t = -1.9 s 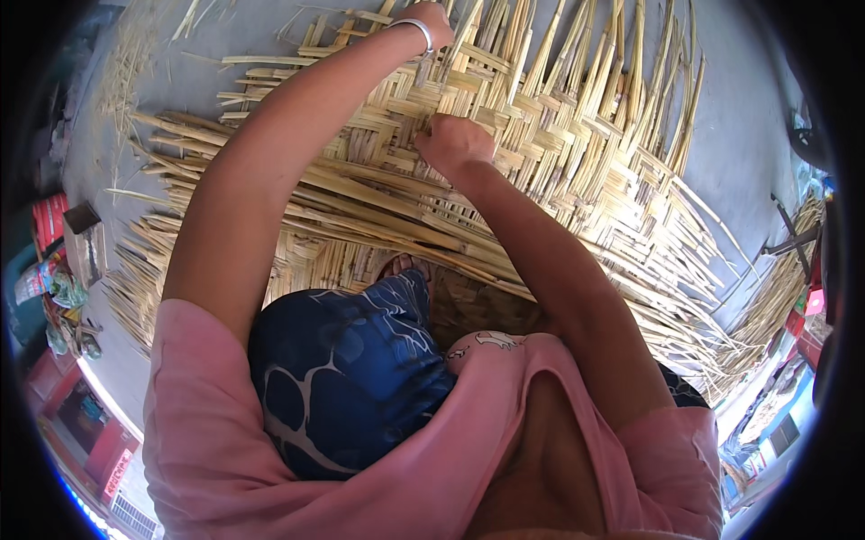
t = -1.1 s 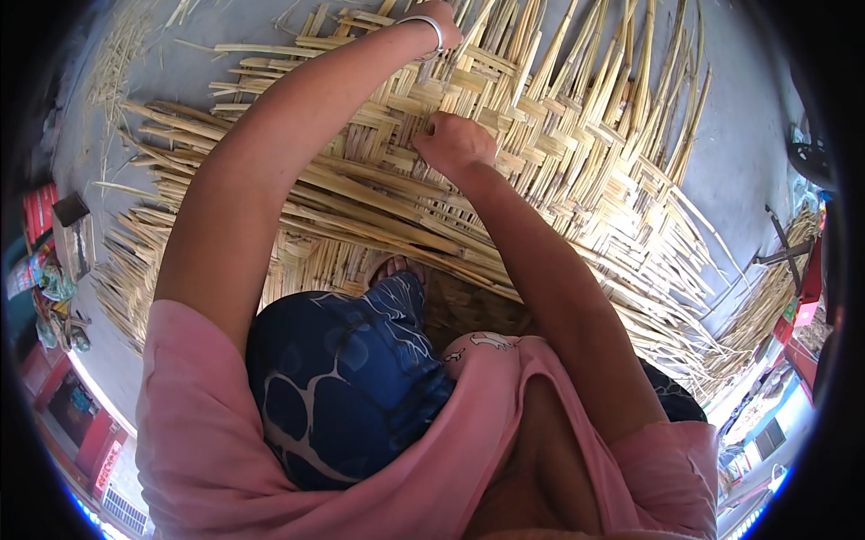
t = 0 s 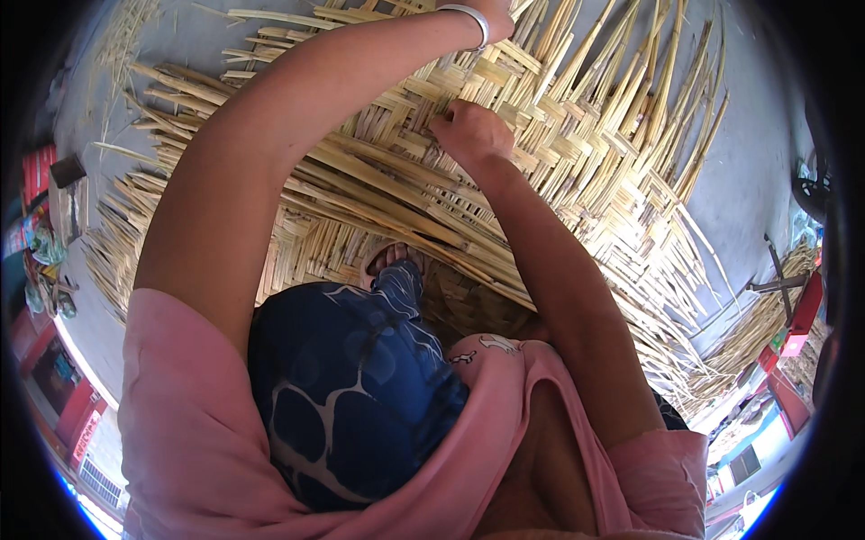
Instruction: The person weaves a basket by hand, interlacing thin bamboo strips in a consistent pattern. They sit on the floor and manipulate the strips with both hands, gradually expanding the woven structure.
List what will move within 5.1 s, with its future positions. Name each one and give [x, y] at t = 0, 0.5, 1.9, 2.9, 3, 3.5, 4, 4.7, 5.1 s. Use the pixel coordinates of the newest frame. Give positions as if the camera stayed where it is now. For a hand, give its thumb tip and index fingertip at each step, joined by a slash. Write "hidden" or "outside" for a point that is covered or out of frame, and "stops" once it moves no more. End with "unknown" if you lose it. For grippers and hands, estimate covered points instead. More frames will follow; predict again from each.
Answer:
left hand: [501, 13]/[493, 10] [485, 4]/outside [482, 5]/outside [489, 7]/[484, 1] [487, 7]/[479, 1] [447, 88]/[428, 81] [482, 28]/[467, 34] [493, 19]/[492, 18] [498, 24]/[492, 23]
right hand: [440, 122]/[452, 122] [439, 124]/[449, 123] [448, 110]/[457, 113] [452, 108]/[458, 115] [446, 109]/[455, 112] [479, 106]/[480, 102] [515, 60]/[515, 50] [536, 61]/[534, 65] [538, 67]/[538, 73]

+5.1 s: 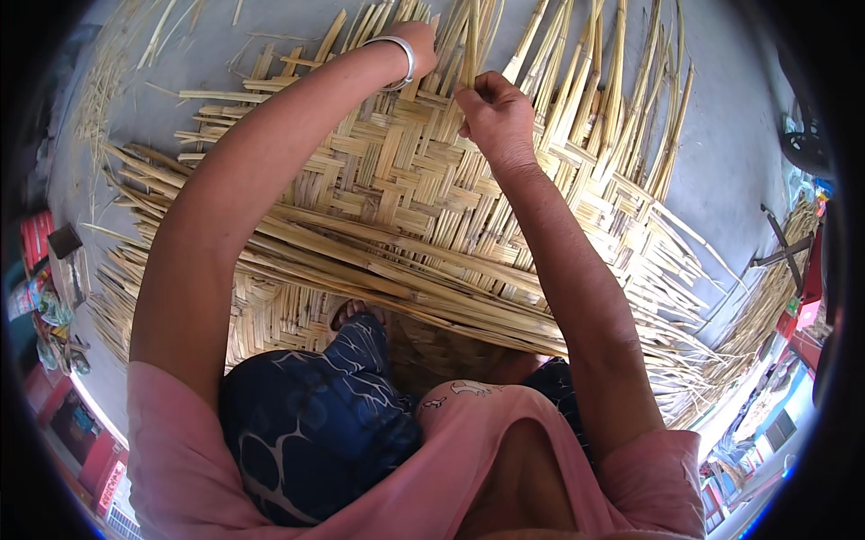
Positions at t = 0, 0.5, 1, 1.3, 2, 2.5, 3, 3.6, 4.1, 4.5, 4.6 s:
short flat bamboo strip: hidden hidden [396, 28] [391, 72] [391, 80] [383, 80] [376, 80] [376, 80] hidden hidden hidden
long thin bamboo strip: hidden hidden hidden hidden hidden hidden [658, 213] [678, 226] [691, 232] [704, 250] [712, 243]
left hand: [420, 53]/[416, 52] [448, 58]/[434, 50] [422, 50]/[423, 44] [386, 67]/[386, 61] [389, 66]/[356, 74] [373, 93]/[365, 70] [369, 142]/[380, 106] [348, 145]/[376, 110] [534, 180]/[540, 161] [582, 239]/[589, 219] [583, 234]/[587, 213]
right hand: [460, 93]/[465, 97] [459, 78]/[460, 82] [446, 91]/[443, 80] [456, 97]/[453, 74] [467, 137]/[455, 101] [456, 137]/[450, 103] [576, 210]/[552, 188] [666, 220]/[664, 212] [681, 216]/[678, 216] [710, 244]/[707, 241] [727, 247]/[724, 241]

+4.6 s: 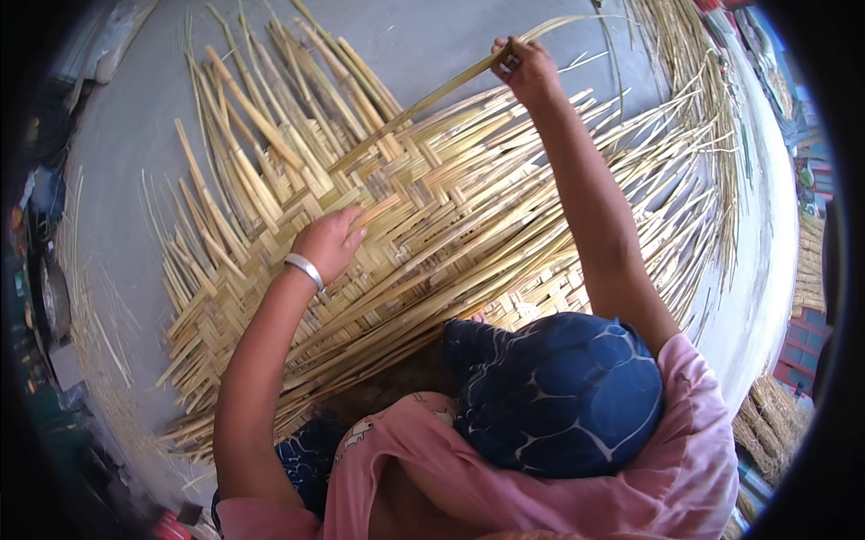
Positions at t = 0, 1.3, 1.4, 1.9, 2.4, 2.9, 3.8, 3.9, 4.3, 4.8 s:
long thin bamboo strip: [487, 63] [343, 175] [345, 173] [349, 166] [405, 121] [440, 111] [331, 136] [330, 134] [329, 127] [322, 123]
left hand: [362, 232]/[356, 213] [354, 175]/[350, 176] [352, 167]/[351, 172] [363, 180]/[363, 176] [373, 204]/[370, 200] [356, 172]/[355, 154] [336, 150]/[334, 159] [336, 150]/[334, 159] [334, 147]/[332, 157] [341, 149]/[334, 148]
right hand: [514, 39]/[506, 39] [365, 166]/[379, 161] [366, 167]/[377, 162] [372, 170]/[372, 165] [499, 2]/[486, 2] [546, 59]/[524, 60] [326, 114]/[334, 102] [325, 112]/[331, 106] [326, 117]/[333, 111] [326, 115]/[321, 111]

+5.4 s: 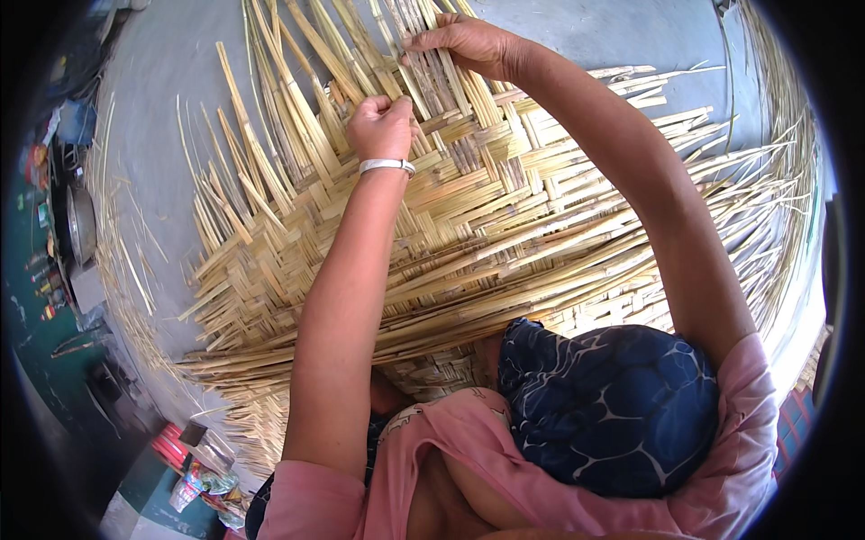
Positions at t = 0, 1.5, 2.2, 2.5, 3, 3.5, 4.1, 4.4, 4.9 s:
long thin bamboo strip: [404, 70] [559, 70] hidden hidden hidden hidden hidden hidden hidden
long pale bamboo strip: hidden hidden [473, 255] [463, 269] [469, 265] [475, 243] [482, 246] [458, 266] [458, 266]
long wide bamboo strip: hidden hidden hidden hidden hidden hidden hidden [472, 305] [475, 266]
left hand: [408, 96]/[403, 102] [424, 145]/[426, 118] [439, 267]/[432, 258] [432, 261]/[427, 256] [437, 260]/[436, 243] [434, 272]/[427, 256] [450, 288]/[449, 260] [450, 316]/[446, 301] [459, 283]/[435, 275]
right hand: [407, 42]/[404, 44] [529, 77]/[522, 71] [516, 244]/[506, 239] [495, 278]/[489, 276] [509, 248]/[496, 258] [536, 205]/[528, 213] [537, 222]/[518, 235] [496, 300]/[491, 315] [510, 259]/[493, 254]

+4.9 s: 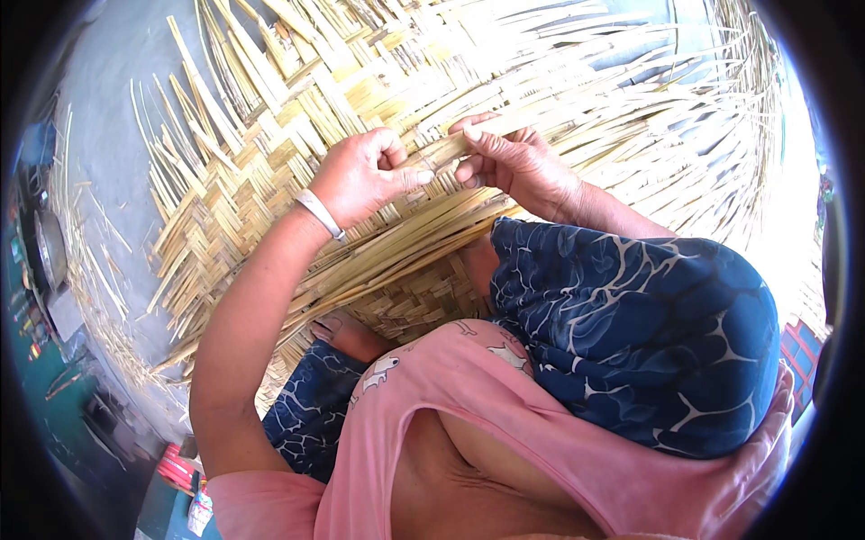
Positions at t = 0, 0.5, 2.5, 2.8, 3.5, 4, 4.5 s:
long wide bamboo strip: [435, 154] [428, 135] hidden hidden [260, 30] [346, 66] [364, 87]
left hand: [422, 179]/[395, 173] [400, 160]/[368, 169] unknown
right hand: [471, 133]/[452, 139] [477, 103]/[460, 113] [433, 38]/[402, 59] outside outside [400, 30]/[391, 52] [393, 44]/[387, 49]

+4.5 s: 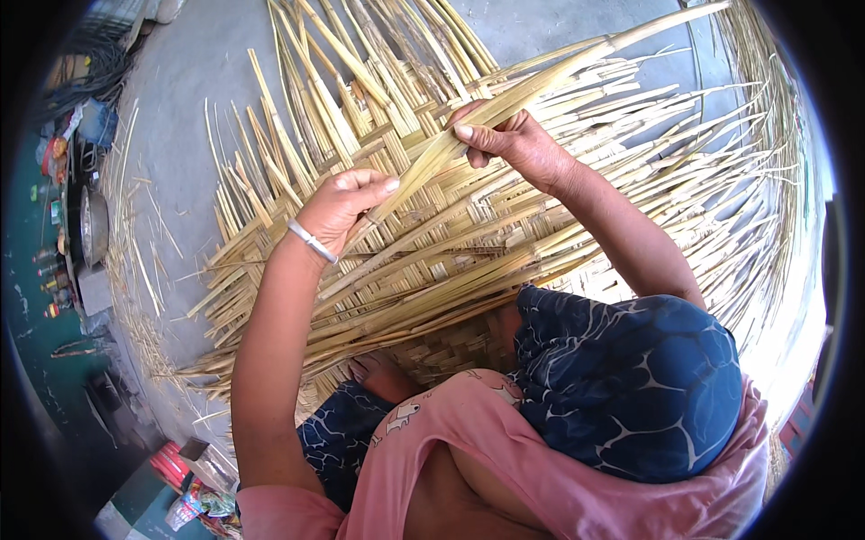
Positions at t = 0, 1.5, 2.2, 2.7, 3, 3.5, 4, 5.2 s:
long wide bamboo strip: [430, 161] [399, 218] [437, 201] [278, 93] [291, 80] [302, 73] [300, 84] [299, 89]
left hand: [393, 179]/[395, 187] [297, 283]/[267, 287] [357, 281]/[341, 295] [292, 112]/[298, 119] [307, 92]/[309, 96] [312, 89]/[298, 98] [312, 82]/[324, 84] [306, 84]/[315, 82]
right hand: [457, 128]/[450, 130] [496, 148]/[492, 151] [544, 103]/[542, 102] [475, 50]/[466, 64] [372, 54]/[376, 56] [341, 62]/[360, 62] [348, 63]/[354, 53] [312, 62]/[315, 58]

